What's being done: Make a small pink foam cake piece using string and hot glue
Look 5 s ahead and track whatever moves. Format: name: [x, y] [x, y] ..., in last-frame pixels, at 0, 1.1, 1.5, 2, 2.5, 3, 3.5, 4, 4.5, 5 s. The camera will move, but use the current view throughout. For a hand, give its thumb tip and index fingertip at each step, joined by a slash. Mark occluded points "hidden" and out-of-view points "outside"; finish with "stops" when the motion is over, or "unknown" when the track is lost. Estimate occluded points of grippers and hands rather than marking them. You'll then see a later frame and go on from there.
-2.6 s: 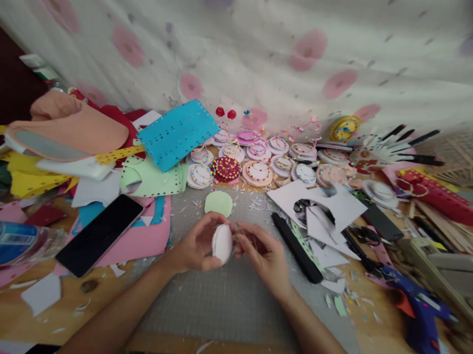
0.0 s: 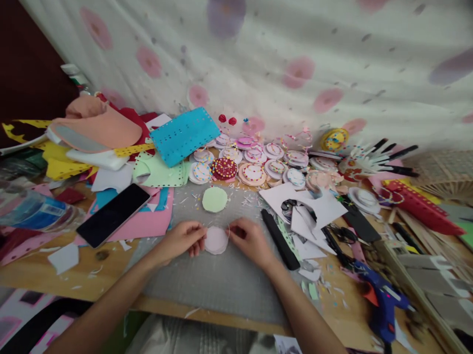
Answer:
thin string loop: hidden [228, 237] [234, 238] [238, 240] [235, 240] [234, 241] [229, 236] stops
left hand: [212, 228]/[204, 241] [216, 236]/[208, 249] [204, 229]/[206, 237] [217, 262]/[223, 230] [218, 262]/[223, 233] [219, 263]/[223, 235] [220, 257]/[215, 226] [184, 244]/[182, 246] [138, 199]/[145, 192] [136, 159]/[141, 161]
right hand: [228, 231]/[228, 232] [227, 232]/[230, 240] [227, 230]/[227, 234] [228, 230]/[227, 233] [225, 232]/[225, 237] [225, 232]/[225, 236] [241, 221]/[236, 224] [262, 216]/[259, 233] unknown

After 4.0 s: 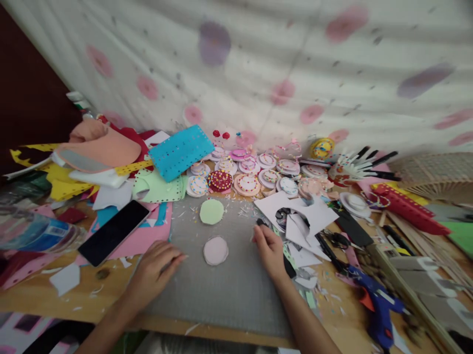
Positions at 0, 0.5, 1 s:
left hand: [184, 258]/[182, 261] [139, 217]/[145, 210] [137, 178]/[142, 179]

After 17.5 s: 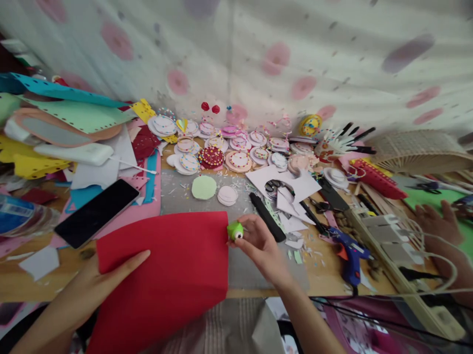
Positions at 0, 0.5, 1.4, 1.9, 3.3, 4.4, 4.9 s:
large red foam sheet: [163, 275] [165, 278] [169, 282] hidden [190, 253] stops
small green craft punch: [235, 231] [238, 229] [244, 237] [244, 240] [226, 219] stops
right hand: [238, 241]/[241, 223] [238, 234]/[236, 223] [249, 241]/[243, 229] [241, 254]/[239, 234] [225, 222]/[222, 217] [223, 233]/[221, 220] [223, 231]/[222, 220]

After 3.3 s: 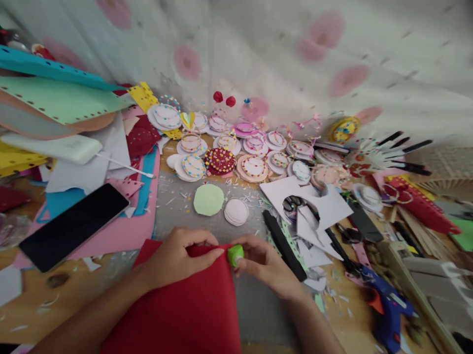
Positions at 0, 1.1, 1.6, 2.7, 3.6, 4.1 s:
large red foam sheet: [185, 305] [183, 309] stops
left hand: [216, 249]/[215, 253] [219, 253]/[222, 259] [218, 252]/[221, 258] [221, 253]/[223, 260] [216, 247]/[217, 251] [217, 249]/[219, 254]
right hand: [235, 263]/[229, 249] [231, 278]/[228, 252] [231, 276]/[230, 253] [230, 268]/[229, 256] [229, 274]/[225, 252] [229, 277]/[229, 257]

